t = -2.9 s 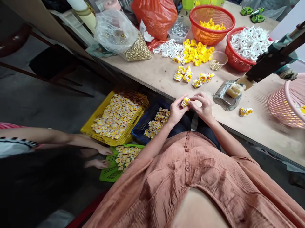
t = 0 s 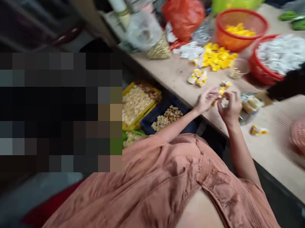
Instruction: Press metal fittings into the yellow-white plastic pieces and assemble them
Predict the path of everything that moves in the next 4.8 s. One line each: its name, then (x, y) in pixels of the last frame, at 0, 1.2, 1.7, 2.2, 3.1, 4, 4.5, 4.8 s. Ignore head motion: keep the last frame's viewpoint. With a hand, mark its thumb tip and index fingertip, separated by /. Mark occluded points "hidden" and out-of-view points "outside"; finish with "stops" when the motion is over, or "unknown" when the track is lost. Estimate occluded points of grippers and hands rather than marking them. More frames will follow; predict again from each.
yellow-white plastic piece: (223, 96) (256, 131) (217, 110) stops
yellow-white plastic piece: (225, 85) (225, 85) (222, 83) (229, 93) (218, 97) (231, 94) stops
yellow-white plastic piece: (202, 79) (202, 79) (202, 79) (202, 79) (198, 82) (218, 96) (221, 98) hidden
left hand: (218, 96)/(218, 91) (256, 138)/(256, 127) (222, 86)/(229, 80) (236, 91)/(232, 91) (200, 87)/(199, 80) (219, 85)/(221, 95) (201, 81)/(202, 73) (218, 89)/(220, 80)
right hand: (219, 99)/(220, 95) (264, 135)/(259, 132) (216, 111)/(214, 113) (234, 101)/(233, 93) (221, 93)/(220, 94) (225, 97)/(222, 97) (217, 97)/(218, 95) (224, 87)/(223, 89)

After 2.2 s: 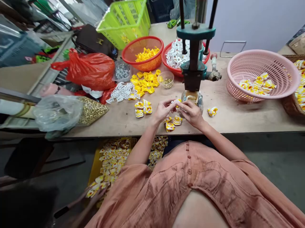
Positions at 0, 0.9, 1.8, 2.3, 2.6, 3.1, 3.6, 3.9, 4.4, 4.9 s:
yellow-white plastic piece: (147, 108) (151, 110) (167, 116) (175, 111) hidden hidden hidden hidden hidden hidden
yellow-white plastic piece: (139, 113) (139, 113) (139, 113) (139, 113) (139, 113) (139, 114) (157, 115) (159, 115) (162, 113) (162, 113)
yellow-white plastic piece: (139, 105) (139, 105) (139, 105) (139, 105) (139, 105) (139, 105) (139, 105) (139, 105) (138, 105) (162, 108)
left hand: (177, 103)/(178, 101) (156, 112)/(150, 108) (160, 108)/(171, 111) (153, 107)/(148, 101) (165, 109)/(160, 101) (149, 112)/(138, 107) (162, 117)/(156, 109) (164, 118)/(158, 110) (140, 101)/(139, 102) (159, 109)/(159, 111)
right hand: (181, 111)/(176, 105) (173, 105)/(173, 107) (171, 115)/(171, 114) (172, 112)/(171, 111) (167, 106)/(169, 106) (166, 107)/(166, 108) (156, 113)/(158, 113) (159, 114)/(159, 113) (163, 111)/(162, 114) (163, 111)/(167, 114)

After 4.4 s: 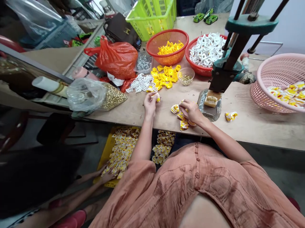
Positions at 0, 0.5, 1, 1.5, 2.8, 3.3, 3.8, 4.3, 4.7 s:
yellow-white plastic piece: (184, 125) (184, 125) (184, 125) hidden (189, 124) (167, 147) hidden hidden hidden
yellow-white plastic piece: hidden hidden hidden hidden (181, 115) (181, 114) (181, 115) (182, 113) (160, 139)
yellow-white plastic piece: (195, 119) (195, 119) (195, 119) (195, 119) (195, 119) (195, 119) (195, 119) (195, 112) hidden
yellow-white plastic piece: (156, 96) (182, 103) (184, 106) (187, 112) (185, 129) (166, 150) hidden hidden hidden
left hand: (158, 92)/(157, 94) (180, 103)/(177, 106) (183, 106)/(179, 107) (181, 107)/(185, 105) (191, 125)/(187, 117) (168, 136)/(173, 134) (172, 139)/(172, 138) (190, 118)/(186, 111) (168, 140)/(163, 134)
right hand: (179, 106)/(178, 109) (183, 107)/(184, 110) (188, 106)/(190, 111) (188, 111)/(190, 114) (190, 125)/(188, 119) (172, 144)/(165, 136) (185, 125)/(179, 121) (189, 111)/(188, 108) (167, 142)/(165, 137)

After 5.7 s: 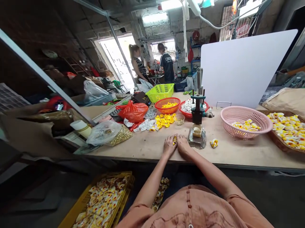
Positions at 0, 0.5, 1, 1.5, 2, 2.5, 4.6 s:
metal press lever with reddish knob: (210, 111) (210, 111) (210, 111) (210, 111) (210, 111) (210, 111) (221, 120)
yellow-white plastic piece: (214, 144) (214, 144) (214, 144) (215, 140) (197, 134) (198, 130) (199, 128)
yellow-white plastic piece: (175, 139) (150, 179) hidden hidden hidden hidden hidden
yellow-white plastic piece: (174, 141) (149, 179) hidden hidden hidden hidden hidden
left hand: (176, 142)/(176, 135) (154, 178)/(149, 169) (168, 162)/(172, 160) (188, 145)/(191, 145) (199, 143)/(198, 139) (197, 133)/(196, 129) (191, 132)/(190, 128)
right hand: (179, 142)/(176, 135) (152, 178)/(145, 168) (175, 159)/(171, 153) (217, 143)/(215, 137) (201, 142)/(199, 137) (201, 133)/(200, 131) (211, 114)/(215, 120)

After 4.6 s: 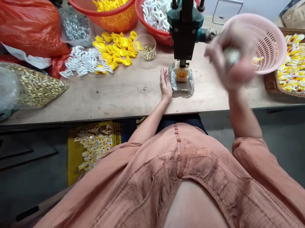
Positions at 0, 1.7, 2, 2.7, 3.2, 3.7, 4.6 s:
metal press lever with reddish knob: (232, 58) (214, 8) (208, 21) stops
yellow-white plastic piece: (182, 75) (181, 72) (196, 66) (225, 56) (248, 48) (248, 48) hidden
yellow-white plastic piece: hidden hidden hidden (143, 81) (186, 80) (182, 73) (181, 73)
left hand: (167, 73)/(164, 66) (183, 76)/(178, 70) unknown
right hand: (212, 39)/(211, 56) (196, 29)/(196, 31) (261, 17)/(256, 20) unknown

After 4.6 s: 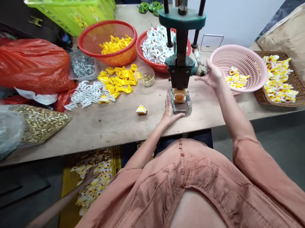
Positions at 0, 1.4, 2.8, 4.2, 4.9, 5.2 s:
metal press lever with reddish knob: (198, 58) (204, 50) (200, 60) (202, 46) (201, 105) (207, 27)
yellow-white plastic piece: (180, 97) (181, 98) (197, 113) (180, 98) stops
left hand: (185, 114)/(168, 92) (182, 104)/(174, 94) (197, 117)/(196, 109) (186, 113)/(171, 89) (186, 114)/(171, 89) (178, 99)/(177, 95)
right hand: (206, 51)/(198, 65) (195, 27)/(194, 39) (200, 118)/(195, 111) (207, 15)/(196, 40) (186, 112)/(197, 112) (203, 10)/(198, 26)

